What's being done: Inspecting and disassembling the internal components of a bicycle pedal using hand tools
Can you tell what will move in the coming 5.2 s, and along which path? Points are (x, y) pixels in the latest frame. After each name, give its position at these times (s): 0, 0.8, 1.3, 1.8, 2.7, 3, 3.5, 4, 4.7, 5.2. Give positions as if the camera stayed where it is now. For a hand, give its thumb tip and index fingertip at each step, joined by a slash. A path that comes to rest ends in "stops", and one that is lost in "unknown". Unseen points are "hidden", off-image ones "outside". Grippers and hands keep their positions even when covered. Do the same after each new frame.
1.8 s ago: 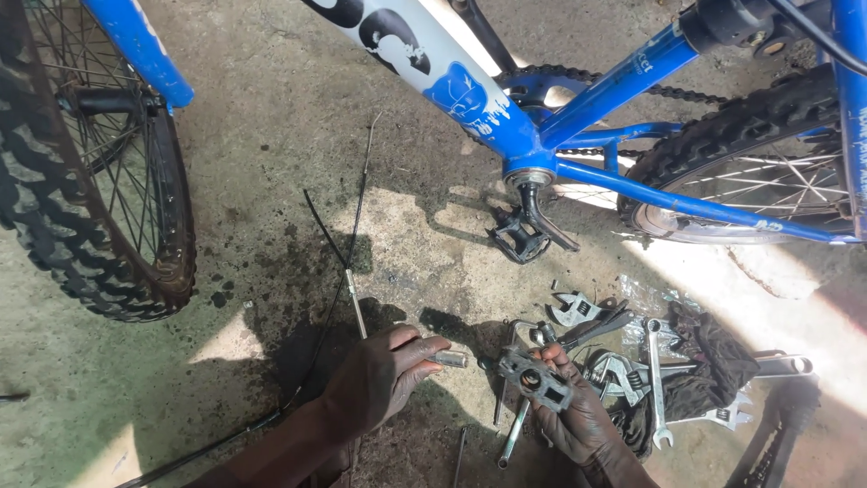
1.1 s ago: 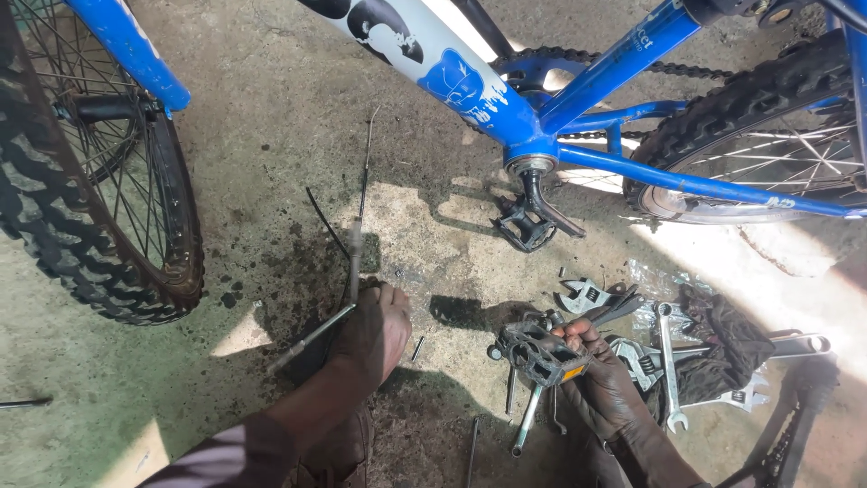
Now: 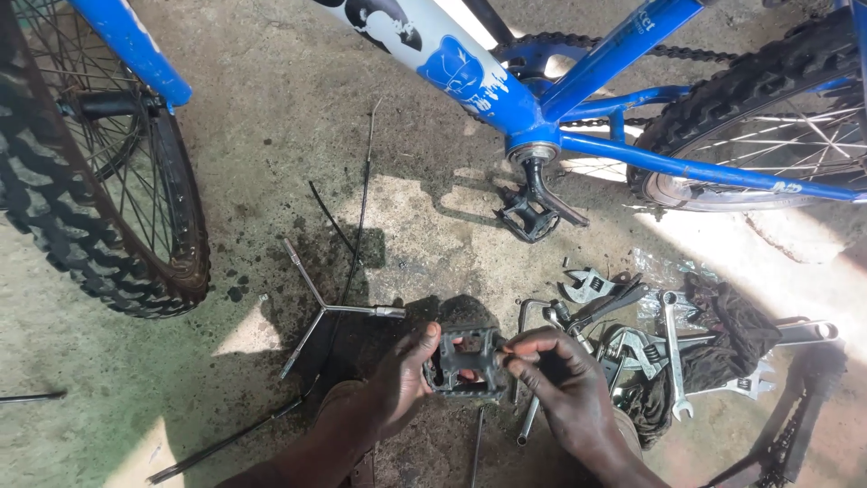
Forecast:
black bicycle pedal with orange reflectors: (467, 363) (496, 319) (456, 304) (454, 290) (466, 275) (474, 305) (478, 300) (519, 336) (431, 383) (383, 379)
left hand: (424, 326)/(462, 336) (394, 321)/(431, 333) (416, 337)/(427, 328) (407, 300)/(425, 307) (395, 309)/(410, 317) (398, 313)/(412, 320) (404, 318)/(418, 323) (479, 354)/(483, 342) (395, 341)/(452, 359) (350, 329)/(401, 359)
right hand: (514, 370)/(515, 356) (507, 348)/(514, 328) (467, 339)/(457, 341) (474, 304)/(485, 296) (479, 296)/(494, 297) (489, 324)/(501, 311) (484, 313)/(491, 318) (532, 334)/(499, 339) (467, 375)/(430, 426) (514, 381)/(522, 386)

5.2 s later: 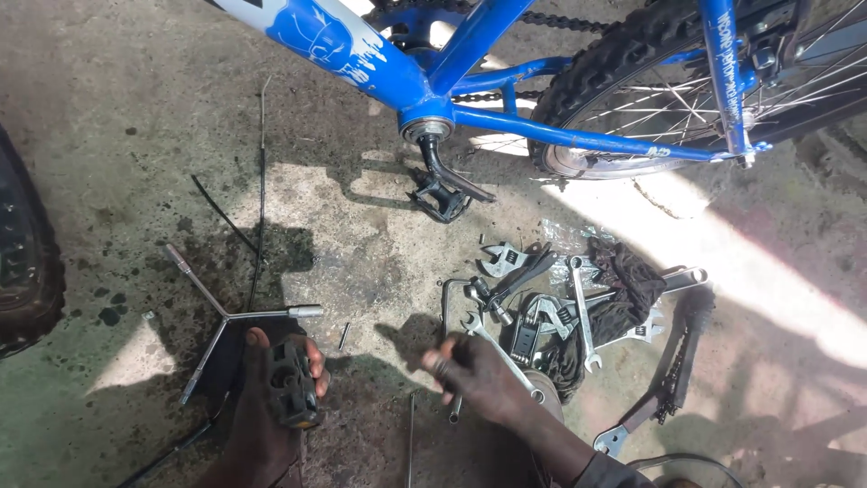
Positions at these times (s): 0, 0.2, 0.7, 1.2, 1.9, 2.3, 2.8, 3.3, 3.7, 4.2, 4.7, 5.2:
black bicycle pedal with orange reflectors: (291, 384) (300, 384) (343, 395) (333, 400) (350, 405) (355, 404) (359, 409) (356, 412) (361, 418) (335, 396) (332, 399) (351, 396)
thin metal pin: hidden hidden hidden hidden (394, 392) (377, 402) (392, 401) (386, 393) (388, 403) (386, 389) hidden hidden
left hand: (245, 336)/(310, 358) (260, 337)/(323, 358) (315, 343)/(343, 357) (301, 337)/(343, 356) (317, 337)/(360, 360) (319, 336)/(360, 357) (322, 337)/(363, 364) (325, 339)/(366, 371) (331, 343)/(370, 370) (303, 329)/(347, 356) (304, 330)/(347, 362) (313, 330)/(349, 352)
right hand: (433, 360)/(442, 363) (516, 306)/(516, 305) (500, 299)/(490, 288) (501, 303)/(493, 293) (415, 404)/(418, 393) (394, 414)/(389, 402) (393, 411)/(389, 404) (396, 398)/(394, 400) (398, 409)/(398, 409) (420, 385)/(421, 394) (434, 405)/(432, 392) (497, 335)/(533, 327)

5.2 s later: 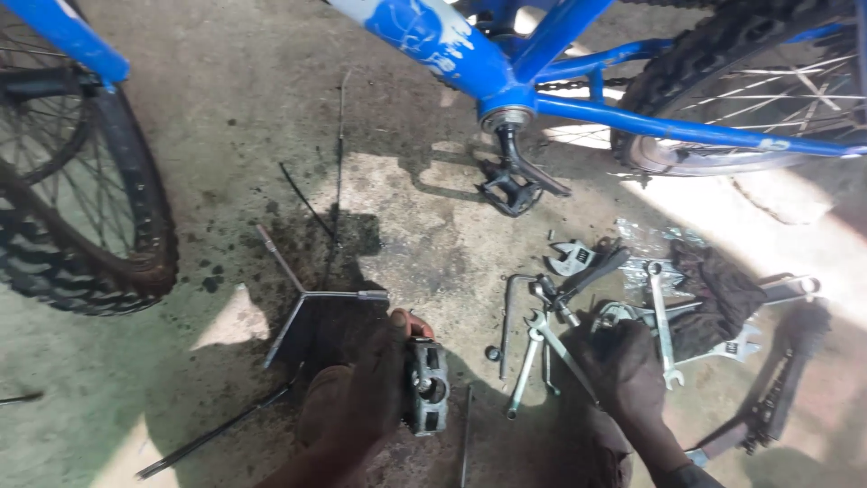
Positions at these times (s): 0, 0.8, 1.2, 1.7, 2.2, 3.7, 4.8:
black bicycle pedal with orange reflectors: (427, 386) (431, 385) (440, 396) (437, 403) (438, 402) (447, 402) (441, 397)
black folding multi-tool: (600, 342) (517, 441) (501, 438) (494, 450) (510, 445) (503, 446) (488, 449)
left hand: (395, 317)/(427, 343) (405, 311)/(438, 340) (419, 318)/(443, 355) (423, 334)/(447, 364) (418, 329)/(445, 360) (422, 332)/(446, 360) (418, 336)/(441, 355)
right hand: (576, 344)/(618, 341) (505, 470)/(481, 409) (487, 470)/(473, 415) (472, 477)/(458, 463) (495, 466)/(478, 424) (484, 473)/(478, 441) (468, 472)/(475, 435)

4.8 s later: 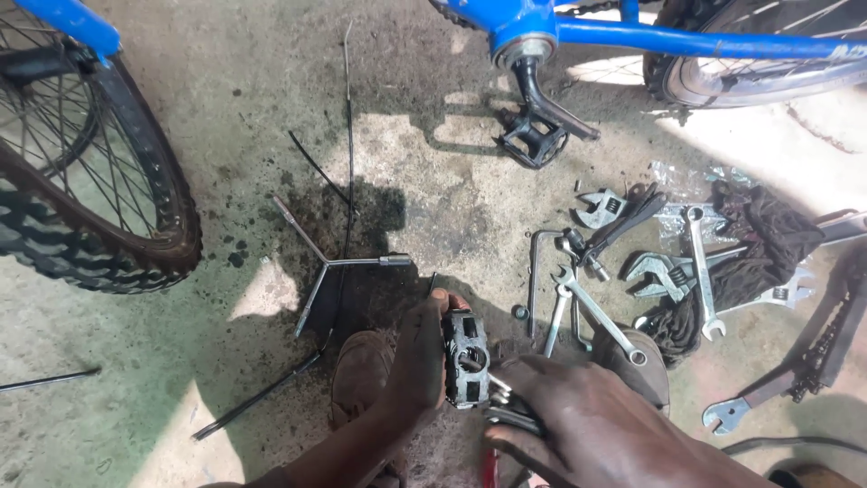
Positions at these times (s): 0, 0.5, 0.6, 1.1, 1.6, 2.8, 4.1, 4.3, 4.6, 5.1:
black bicycle pedal with orange reflectors: (467, 358) (455, 351) (454, 350) (460, 343) (464, 332) (472, 278) (485, 331) stops
black folding multi-tool: (515, 415) (549, 403) (553, 403) (564, 400) (548, 406) (582, 339) (632, 368) (612, 360) (562, 367) (548, 349)
left hand: (441, 297)/(465, 316) (413, 287)/(452, 303) (412, 287)/(452, 300) (405, 290)/(446, 300) (410, 293)/(449, 298) (443, 294)/(448, 293) (501, 353)/(478, 330) (481, 331)/(482, 324) (467, 337)/(473, 332) (485, 342)/(463, 354)
right hand: (497, 433)/(503, 395) (536, 427)/(489, 351) (549, 424)/(487, 347) (569, 425)/(498, 363) (583, 366)/(529, 387) (575, 374)/(554, 283) (588, 357)/(566, 360) (585, 378)/(558, 326) (538, 411)/(580, 316) (529, 405)/(553, 318)

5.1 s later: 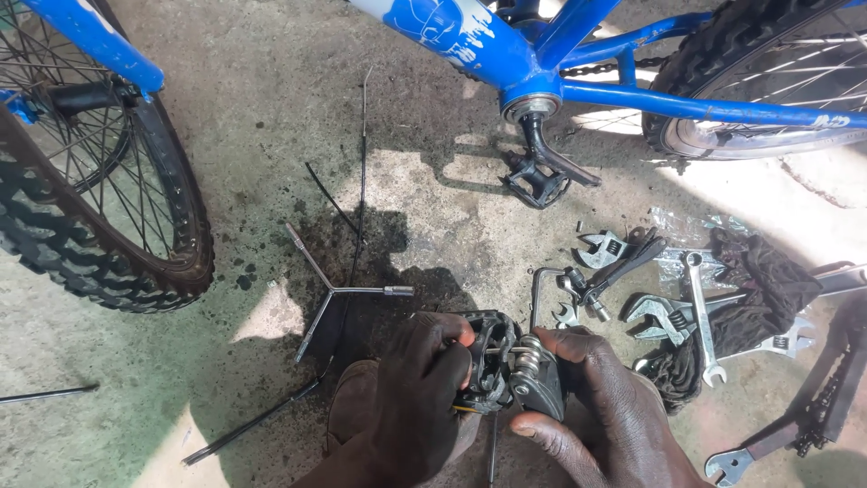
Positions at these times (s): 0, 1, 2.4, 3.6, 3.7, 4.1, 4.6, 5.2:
black bicycle pedal with orange reflectors: (485, 361) (541, 395) (546, 389) (514, 394) (514, 391) (473, 363) (444, 349) (427, 343)
black folding multi-tool: (536, 380) (498, 403) (477, 402) (441, 374) (441, 372) (409, 359) (386, 351) (368, 362)
silver combination spanner: (568, 319) (568, 319) (568, 319) (568, 319) (568, 319) (568, 319) (618, 304) (532, 361)
left hand: (478, 372)/(457, 382) (519, 409)/(511, 345) (510, 411)/(504, 343) (472, 404)/(481, 372) (472, 404)/(481, 367) (470, 386)/(469, 346) (437, 371)/(439, 340) (430, 355)/(411, 321)
right hand: (517, 433)/(542, 350) (513, 423)/(507, 371) (547, 404)/(547, 368) (524, 433)/(514, 390) (528, 428)/(514, 379) (563, 367)/(549, 417) (590, 348)/(601, 360) (552, 417)/(518, 362)

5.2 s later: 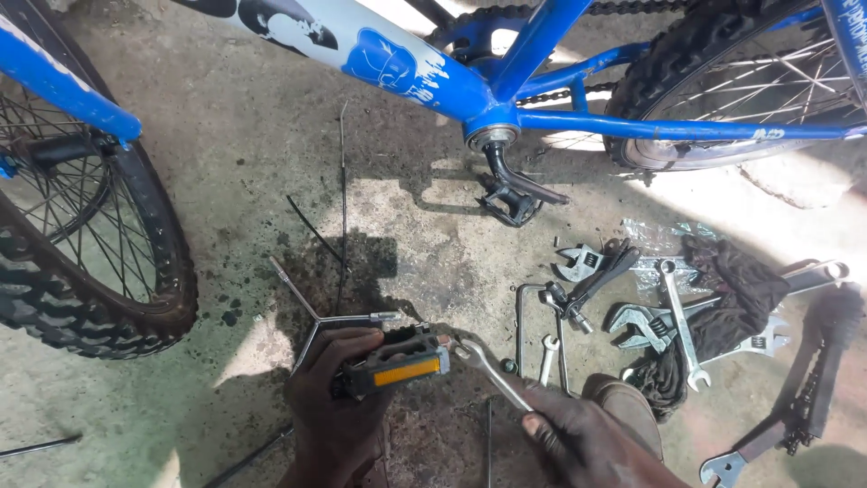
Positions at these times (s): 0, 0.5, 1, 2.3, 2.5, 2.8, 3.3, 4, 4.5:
black bicycle pedal with orange reflectors: (398, 363) (396, 356) (398, 355) (390, 342) (370, 328) (409, 356) (423, 369) (415, 390) (426, 415)
black folding multi-tool: (340, 386) (339, 382) (337, 383) (344, 353) (326, 350) (359, 360) (371, 370) (356, 382) (347, 409)
silver combination spanner: (494, 375) (474, 378) (473, 377) (455, 366) (457, 380) (516, 355) (494, 352) stops
left hand: (402, 375)/(382, 343) (395, 356)/(372, 336) (396, 358)/(371, 334) (389, 357)/(378, 338) (367, 335)/(366, 330) (401, 361)/(403, 346) (413, 382)/(408, 367) (402, 405)/(399, 372) (417, 423)/(397, 370)
right hand: (526, 429)/(492, 377) (507, 432)/(474, 377) (500, 431)/(469, 379) (492, 379)/(489, 391) (506, 383)/(501, 378) (530, 396)/(542, 387) (469, 383)/(475, 392) (468, 395)/(462, 436) (481, 419)/(469, 420)

